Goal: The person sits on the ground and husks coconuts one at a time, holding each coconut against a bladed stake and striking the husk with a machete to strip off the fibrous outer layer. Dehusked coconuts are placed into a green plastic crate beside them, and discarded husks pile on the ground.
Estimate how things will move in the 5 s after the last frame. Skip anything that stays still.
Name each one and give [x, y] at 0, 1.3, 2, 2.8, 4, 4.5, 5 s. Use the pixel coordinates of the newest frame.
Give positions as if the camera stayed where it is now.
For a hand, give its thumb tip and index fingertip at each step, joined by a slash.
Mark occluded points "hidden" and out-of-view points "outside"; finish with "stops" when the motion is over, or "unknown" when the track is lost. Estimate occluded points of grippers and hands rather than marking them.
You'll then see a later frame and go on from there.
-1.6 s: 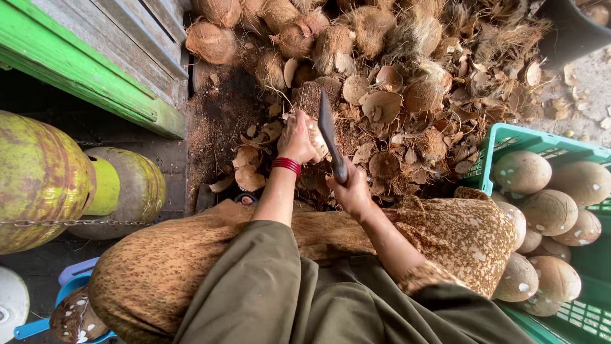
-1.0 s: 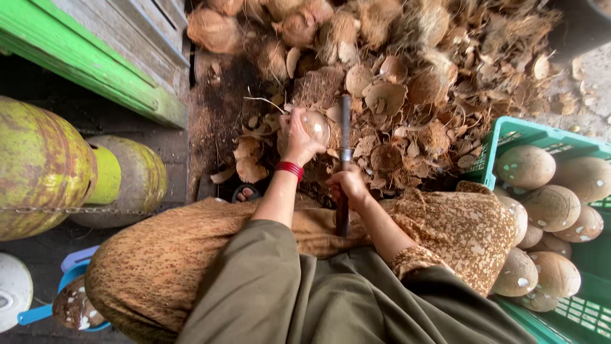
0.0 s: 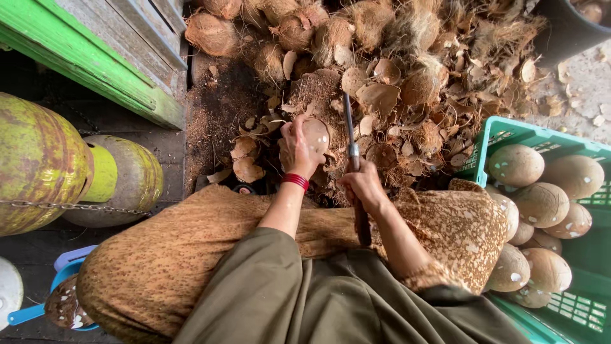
machete with dark wooden handle: [353, 153] [345, 158] [344, 146] [342, 151] [336, 160] [348, 163] [335, 161]
left hand: [320, 152]/[305, 115] [320, 147]/[288, 113] [316, 157]/[296, 115] [323, 159]/[299, 122] [327, 155]/[301, 113] [320, 158]/[299, 116] [314, 162]/[303, 119]
right hand: [343, 178]/[349, 174] [335, 181]/[339, 180] [337, 179]/[344, 173] [339, 169]/[340, 171] [330, 181]/[337, 179] [339, 188]/[340, 186] [330, 187]/[336, 179]

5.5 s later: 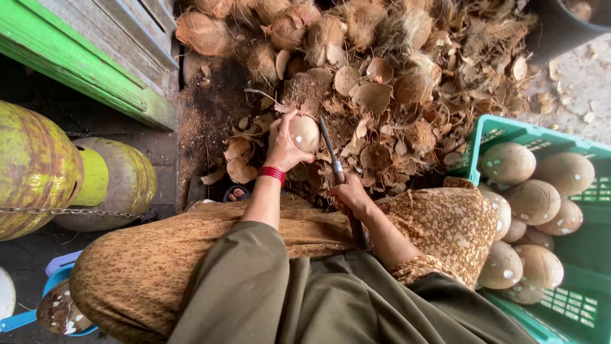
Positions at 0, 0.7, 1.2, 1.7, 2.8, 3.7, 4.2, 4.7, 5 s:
machete with dark wooden handle: [337, 167] [338, 162] [333, 153] [349, 135] [339, 157] [343, 146] [337, 160] [342, 158] [329, 151]
left hand: [314, 157]/[297, 111] [310, 162]/[299, 116] [314, 157]/[302, 110] [315, 156]/[301, 116] [310, 157]/[286, 118] [323, 157]/[294, 123] [317, 155]/[300, 116] [315, 154]/[295, 113] [319, 151]/[300, 110]
right hand: [328, 192]/[335, 186] [329, 184]/[334, 181] [334, 173]/[338, 169] [333, 165]/[342, 168] [332, 181]/[336, 179] [330, 169]/[340, 171] [330, 184]/[335, 180] [331, 182]/[334, 181] [325, 182]/[331, 175]

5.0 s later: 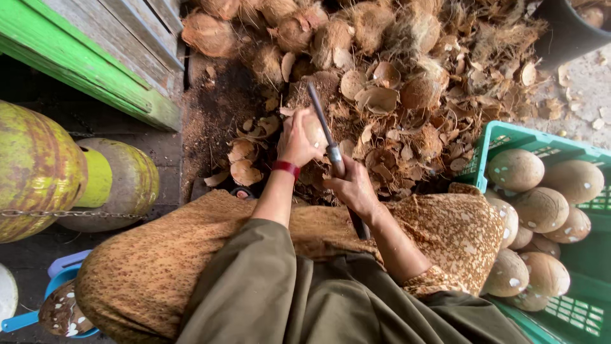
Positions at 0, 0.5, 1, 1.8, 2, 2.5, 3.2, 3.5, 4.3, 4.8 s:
machete with dark wooden handle: [334, 154] [349, 162] [339, 165] [348, 164] [351, 153] [340, 163] [344, 159] [345, 141] [334, 162] [335, 160]
left hand: [323, 153]/[305, 111] [319, 146]/[286, 119] [326, 152]/[305, 118] [314, 168]/[305, 123] [323, 153]/[301, 116] [320, 157]/[298, 116] [320, 159]/[301, 116] [325, 152]/[310, 108] [316, 158]/[294, 115] [316, 160]/[299, 116]
right hand: [329, 185]/[336, 178] [339, 184]/[343, 185] [331, 189]/[336, 183] [336, 186]/[339, 186] [338, 177]/[344, 176] [330, 186]/[335, 183] [334, 184]/[339, 181] [336, 169]/[341, 166] [325, 186]/[330, 180] [330, 175]/[335, 175]

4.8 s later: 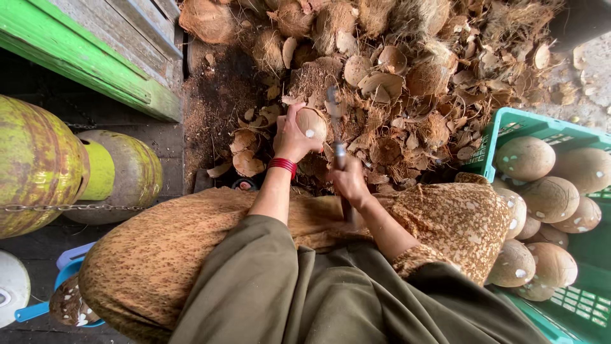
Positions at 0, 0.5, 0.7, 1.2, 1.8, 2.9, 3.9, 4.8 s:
machete with dark wooden handle: [339, 150] [355, 133] [338, 156] [341, 136] [352, 127] [348, 140] [343, 149] [346, 137]
right hand: [334, 165]/[338, 165] [332, 162]/[340, 166] [323, 182]/[331, 177] [334, 166]/[343, 165] [341, 163]/[348, 160] [339, 171]/[346, 168] [334, 175]/[339, 173] [335, 168]/[345, 169]

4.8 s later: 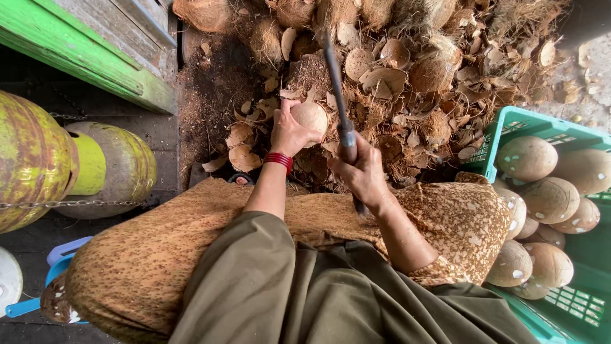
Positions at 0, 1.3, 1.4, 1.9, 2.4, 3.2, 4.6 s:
machete with dark wooden handle: [346, 132] [360, 130] [338, 145] [355, 132] [340, 136] [349, 137] [336, 138]

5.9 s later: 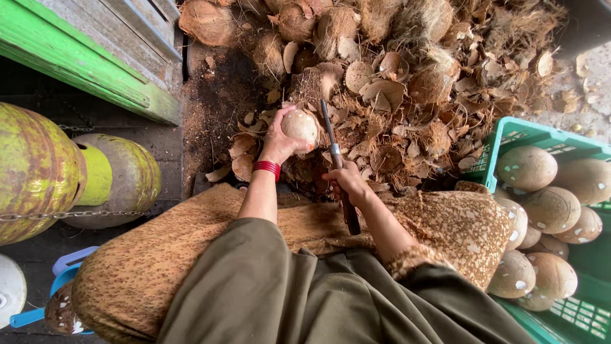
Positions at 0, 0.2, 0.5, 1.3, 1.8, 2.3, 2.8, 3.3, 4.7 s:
pale brown husked coconut: [298, 129] [303, 128] [299, 129] [301, 134] [297, 127] [299, 136] [301, 133] [296, 130] [586, 158]
machete with dark wooden handle: [335, 151] [345, 136] [332, 153] [339, 154] [348, 145] [339, 152] [334, 152] [330, 158] [361, 129]
left hand: [314, 149]/[297, 109] [316, 149]/[300, 111] [315, 144]/[296, 107] [313, 158]/[304, 113] [288, 124]/[297, 116] [296, 117]/[282, 128] [293, 116]/[276, 132] [269, 119]/[302, 120] [313, 118]/[307, 112]
right hand: [326, 175]/[334, 173] [330, 165]/[339, 164] [319, 178]/[325, 174] [328, 178]/[335, 174] [336, 171]/[345, 170] [331, 184]/[339, 179] [326, 181]/[336, 177] [323, 185]/[329, 182] [352, 143]/[355, 118]

